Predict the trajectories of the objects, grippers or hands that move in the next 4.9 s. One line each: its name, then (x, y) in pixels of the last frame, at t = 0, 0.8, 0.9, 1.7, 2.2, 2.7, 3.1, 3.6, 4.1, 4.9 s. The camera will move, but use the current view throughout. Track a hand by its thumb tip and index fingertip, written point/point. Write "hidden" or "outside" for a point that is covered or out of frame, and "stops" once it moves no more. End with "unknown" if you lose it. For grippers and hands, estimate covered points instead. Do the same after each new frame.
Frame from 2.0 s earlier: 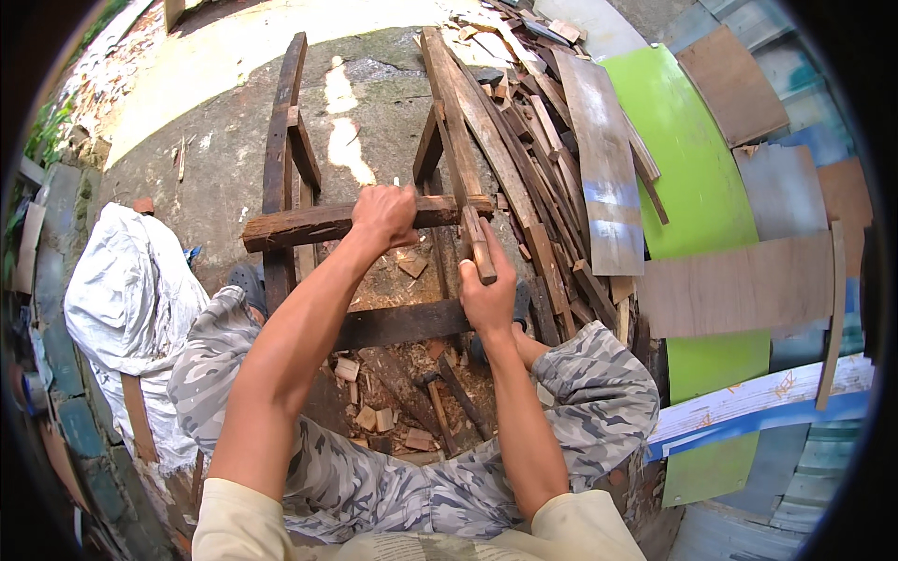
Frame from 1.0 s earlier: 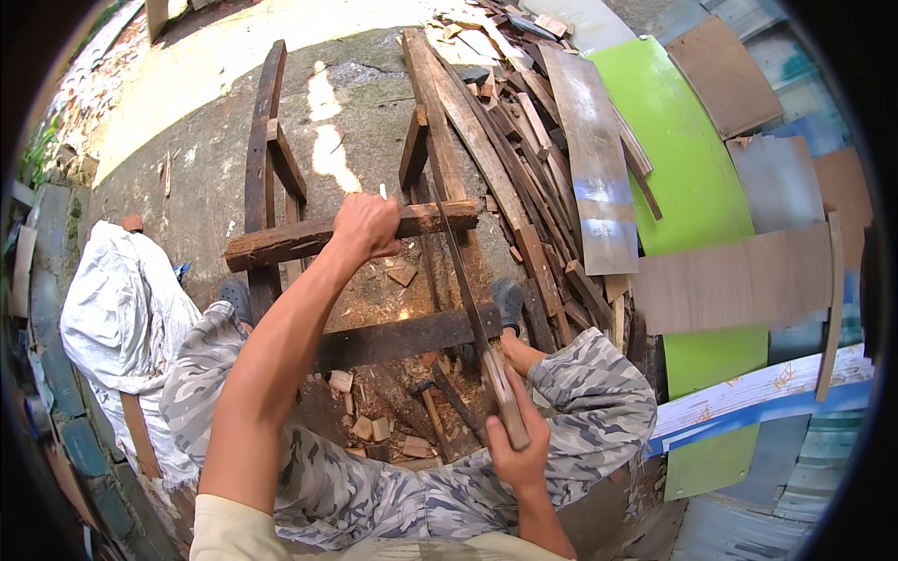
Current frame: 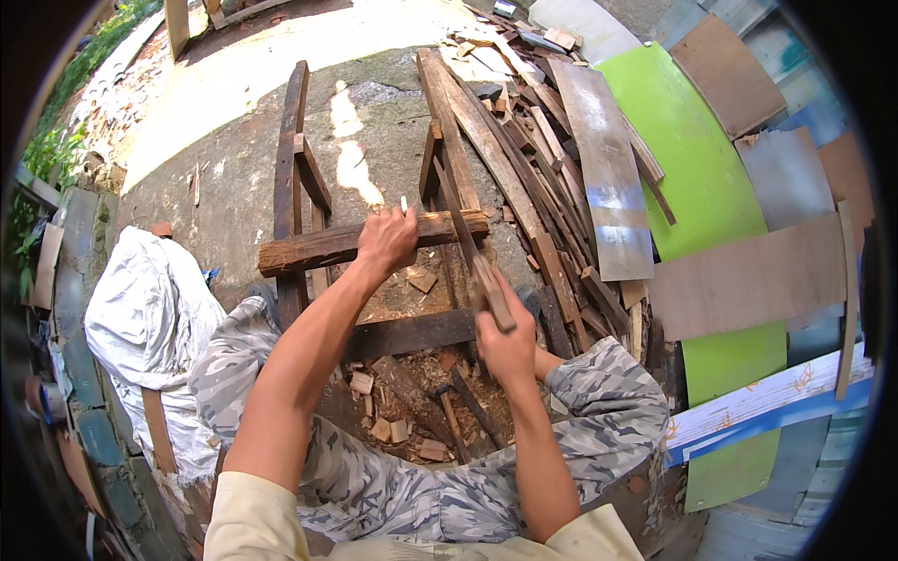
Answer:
hand saw with wooden handle: (470, 252) (509, 348) (511, 320) (469, 208) (477, 255) (502, 353) (473, 284) (517, 284) (504, 323) (485, 273)
left hand: (409, 237)/(408, 224) (413, 233)/(410, 225) (414, 232)/(412, 225) (423, 234)/(421, 225) (415, 233)/(414, 223) (411, 237)/(410, 226) (409, 233)/(406, 227) (409, 214)/(406, 204) (413, 242)/(409, 213) (424, 256)/(412, 227)
right hand: (490, 316)/(502, 272) (526, 433)/(537, 382) (522, 395)/(532, 346) (476, 264)/(486, 228) (488, 327)/(497, 284) (511, 421)/(523, 370) (487, 349)/(495, 307) (538, 362)/(543, 317) (520, 409)/(532, 366) (491, 344)/(507, 299)

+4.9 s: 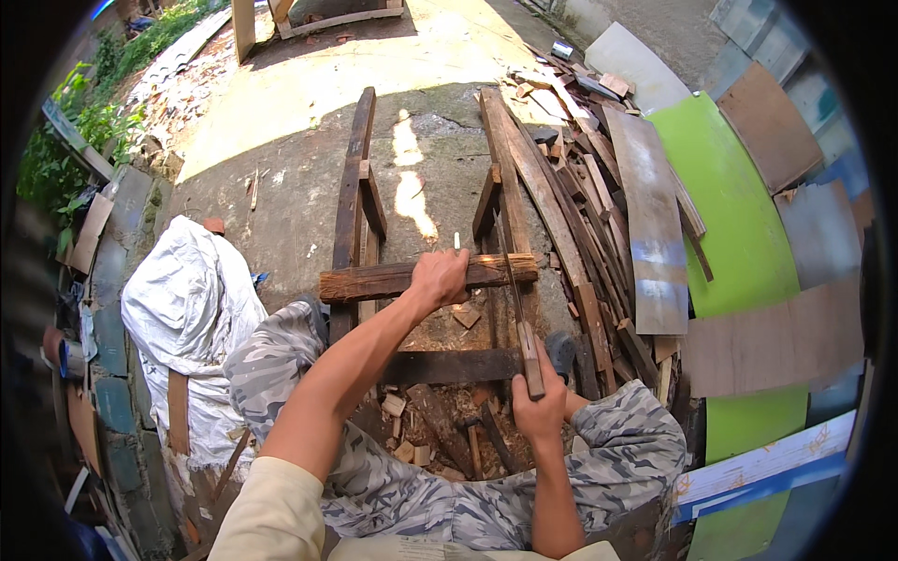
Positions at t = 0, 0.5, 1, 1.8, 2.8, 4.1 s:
hand saw with wooden handle: (518, 311) (528, 367) (508, 265) (521, 366) (510, 245) (517, 315)
right hand: (517, 377)/(536, 337) (536, 434)/(553, 391) (513, 322)/(529, 290) (525, 432)/(540, 390) (514, 293)/(524, 267) (516, 380)/(534, 346)

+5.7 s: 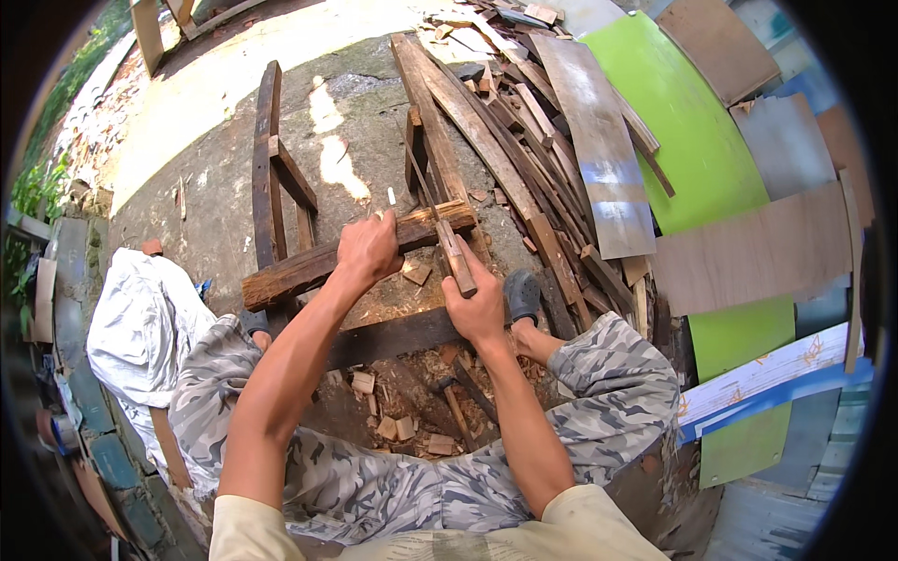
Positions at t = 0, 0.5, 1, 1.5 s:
hand saw with wooden handle: (438, 222) (444, 232) (461, 271) (449, 223)
right hand: (449, 277)/(462, 235) (450, 291)/(462, 251) (475, 341)/(486, 294) (458, 279)/(471, 238)

